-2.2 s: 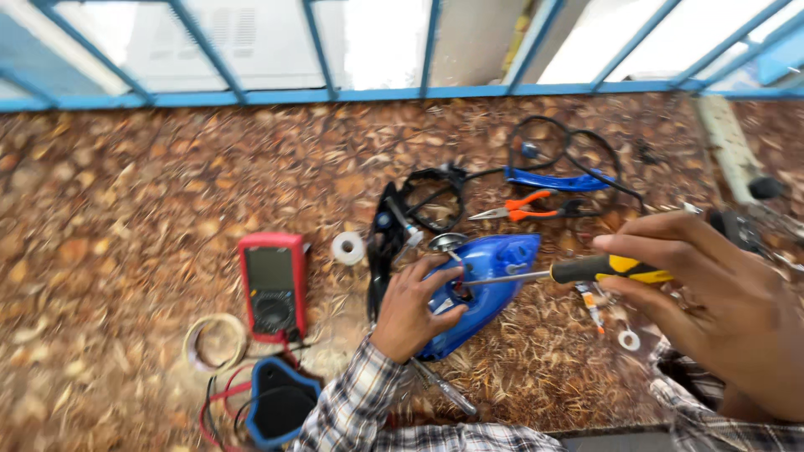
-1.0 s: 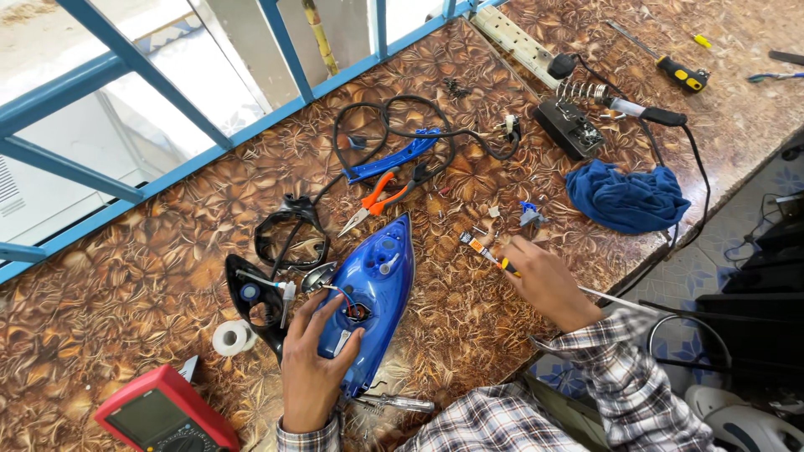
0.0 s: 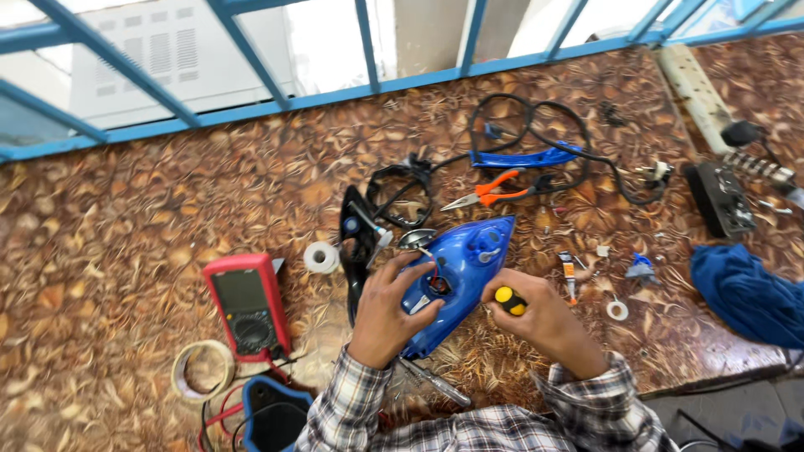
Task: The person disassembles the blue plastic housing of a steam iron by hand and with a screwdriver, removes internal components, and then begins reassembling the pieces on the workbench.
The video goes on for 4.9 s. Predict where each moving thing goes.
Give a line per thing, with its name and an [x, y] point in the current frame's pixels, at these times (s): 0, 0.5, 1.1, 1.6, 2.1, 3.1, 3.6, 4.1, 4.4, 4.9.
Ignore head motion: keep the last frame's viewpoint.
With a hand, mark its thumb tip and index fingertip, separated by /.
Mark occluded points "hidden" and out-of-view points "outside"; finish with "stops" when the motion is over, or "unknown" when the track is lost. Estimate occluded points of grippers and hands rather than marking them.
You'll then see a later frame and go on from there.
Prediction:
yellow and black screwdriver: [518, 306] [480, 290] [475, 287] [522, 308] [523, 305] [594, 322] [537, 302] [524, 297] [510, 327] [505, 318]
left hand: [442, 306]/[434, 266] [436, 305]/[431, 265] [437, 305]/[430, 266] [442, 303]/[441, 264] [439, 301]/[437, 265] [446, 305]/[444, 285] [441, 302]/[450, 295] stops
right hand: [491, 307]/[486, 302] [461, 293]/[452, 292] [458, 288]/[451, 288] [449, 296]/[452, 287] [447, 303]/[452, 288] [711, 329]/[618, 311] [646, 301]/[572, 290] [621, 290]/[558, 277] [554, 351]/[504, 328] [576, 336]/[525, 310]

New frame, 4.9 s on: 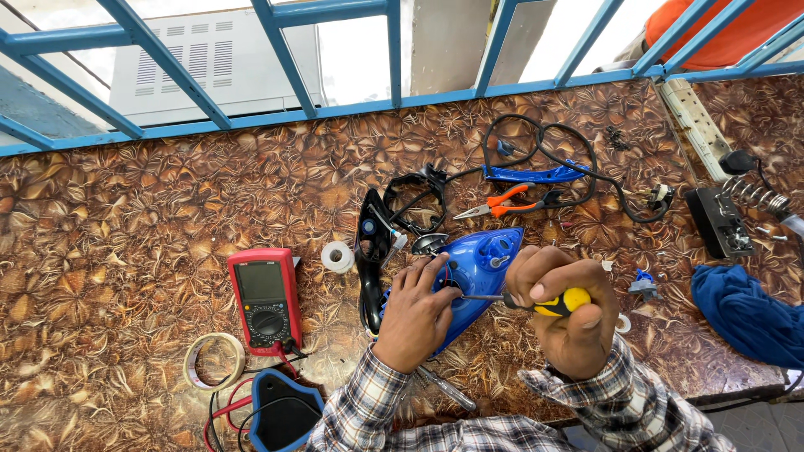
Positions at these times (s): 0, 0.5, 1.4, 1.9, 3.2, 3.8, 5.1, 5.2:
yellow and black screwdriver: [521, 300] [514, 316] [507, 314] [495, 299] [487, 295] [492, 293] stops
right hand: [588, 313]/[539, 296] [568, 338]/[525, 322] [539, 344]/[459, 318] [507, 298]/[490, 256] [559, 314]/[455, 303] [502, 341]/[481, 274] [534, 302]/[490, 261] [512, 296]/[519, 259]

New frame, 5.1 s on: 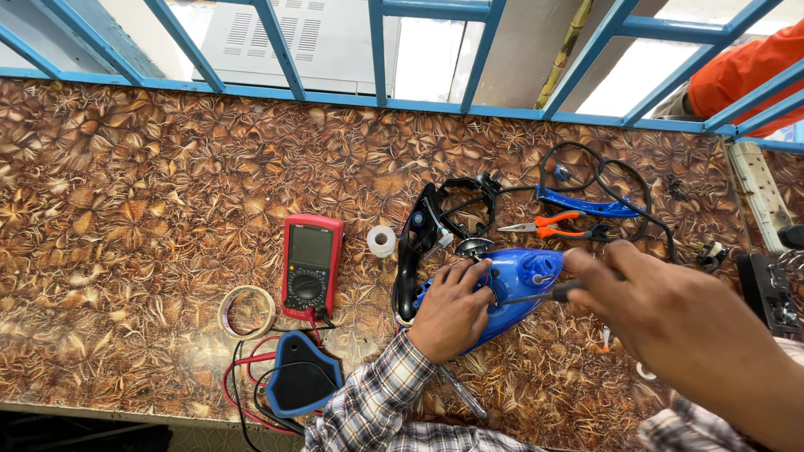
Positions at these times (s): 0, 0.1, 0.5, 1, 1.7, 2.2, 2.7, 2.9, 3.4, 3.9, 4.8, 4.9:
yellow and black screwdriver: [560, 293] [562, 296] [558, 301] [555, 298] [675, 322] [667, 371] [571, 356] [564, 348] [579, 341] stops
round black and silver iron dial: [474, 247] [474, 247] [474, 247] [474, 247] [474, 247] [477, 247] [492, 242] [495, 259] [497, 274] [498, 290] [492, 295] [491, 294]
left hand: [486, 309]/[487, 302] [486, 308]/[487, 303] [487, 308]/[488, 303] [487, 308]/[489, 303] [491, 296]/[495, 271] [475, 243]/[460, 225] [475, 257]/[472, 256] [479, 280]/[477, 280] [478, 303]/[487, 299] [481, 317]/[489, 306] [508, 317]/[496, 270] [508, 314]/[493, 270]
right hand: [590, 320]/[556, 270] [571, 308]/[585, 274] [569, 322]/[577, 275] [569, 323]/[557, 280] [724, 348]/[735, 322] [714, 390]/[723, 384] [563, 393]/[576, 365] [555, 386]/[568, 357] [514, 296]/[502, 273] [509, 312]/[503, 303] [513, 323]/[510, 290] [518, 322]/[517, 287]

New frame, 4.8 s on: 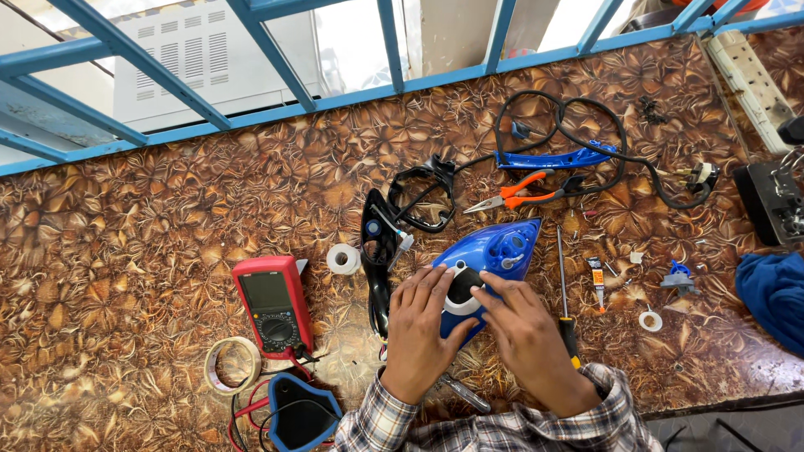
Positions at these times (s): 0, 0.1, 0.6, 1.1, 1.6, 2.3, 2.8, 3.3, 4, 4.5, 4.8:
round black and silver iron dial: [462, 289] [462, 288] [455, 283] [465, 286] [465, 287] [464, 288] [459, 289] [458, 288] [449, 284] stops
blue steam iron body: [479, 279] [479, 278] [477, 280] [481, 276] [482, 276] [481, 277] [470, 284] [471, 279] [461, 279] [453, 279] [450, 276]
left hand: [476, 316]/[453, 270] [476, 312]/[451, 269] [466, 312]/[459, 268] [472, 315]/[470, 271] [478, 312]/[467, 272] [475, 310]/[462, 268] [447, 313]/[442, 264] [453, 311]/[446, 276] [449, 333]/[424, 265] [441, 335]/[419, 274] [439, 334]/[420, 275]
right hand: [487, 316]/[475, 284] [491, 315]/[481, 279] [497, 313]/[487, 281] [492, 311]/[490, 275] [481, 314]/[484, 280] [480, 313]/[480, 279] [465, 321]/[460, 286] [462, 321]/[461, 288] [456, 314]/[452, 284] [448, 313]/[444, 289] [447, 312]/[446, 289]

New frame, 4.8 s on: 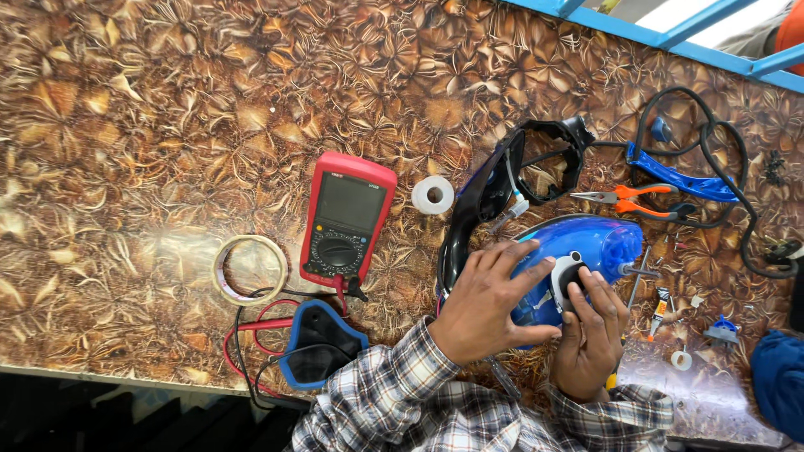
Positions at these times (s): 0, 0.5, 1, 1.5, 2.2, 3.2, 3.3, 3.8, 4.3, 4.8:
round black and silver iron dial: [569, 281] [567, 276] [572, 277] [578, 278] [572, 285] [584, 283] [584, 282] [582, 284] [600, 291] [596, 290]
blue steam iron body: [565, 270] [562, 262] [576, 261] [590, 266] [586, 273] [593, 276] [595, 276] [593, 279] [613, 282] [613, 279]
left hand: [557, 337]/[552, 262] [557, 330]/[552, 272] [568, 327]/[563, 271] [580, 283]/[568, 254] [598, 258]/[570, 227] [590, 283]/[569, 227] [594, 284]/[568, 230] [595, 289]/[570, 239] [616, 334]/[592, 268] [608, 317]/[592, 268]
right hand: [571, 315]/[573, 288] [569, 312]/[571, 288] [571, 319]/[576, 288] [573, 313]/[576, 286] [585, 289]/[592, 309] [565, 304]/[578, 335] [564, 304]/[577, 336] [558, 317]/[557, 324] [576, 314]/[596, 269] [598, 315]/[620, 274]

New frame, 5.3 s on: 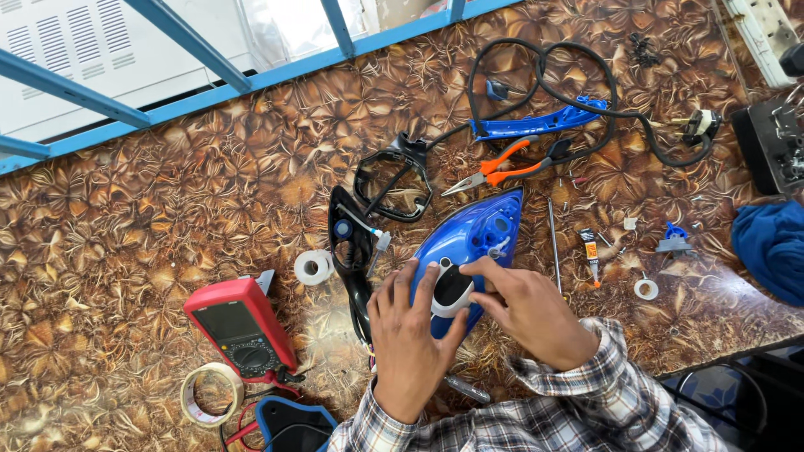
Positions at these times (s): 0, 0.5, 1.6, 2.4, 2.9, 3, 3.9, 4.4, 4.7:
round black and silver iron dial: [451, 288] [450, 288] [429, 287] [421, 292] [424, 293] [424, 285] [445, 285] stops
blue steam iron body: [462, 261] [463, 258] [431, 259] [423, 260] [425, 258] [427, 261] [451, 275] [454, 272] [457, 269]
left hand: [461, 312]/[436, 267] [463, 302]/[438, 264] [416, 312]/[388, 277] [414, 311]/[389, 278] [418, 311]/[398, 270] [423, 310]/[409, 271] [439, 265]/[427, 228] [450, 257]/[429, 229] [451, 256]/[430, 232]
right hand: [467, 302]/[461, 271] [467, 302]/[462, 271] [446, 308]/[457, 303] [434, 292]/[453, 298] [434, 287]/[450, 290] [439, 291]/[447, 291] [462, 270]/[473, 281] [463, 268]/[476, 291] [466, 268]/[477, 294]

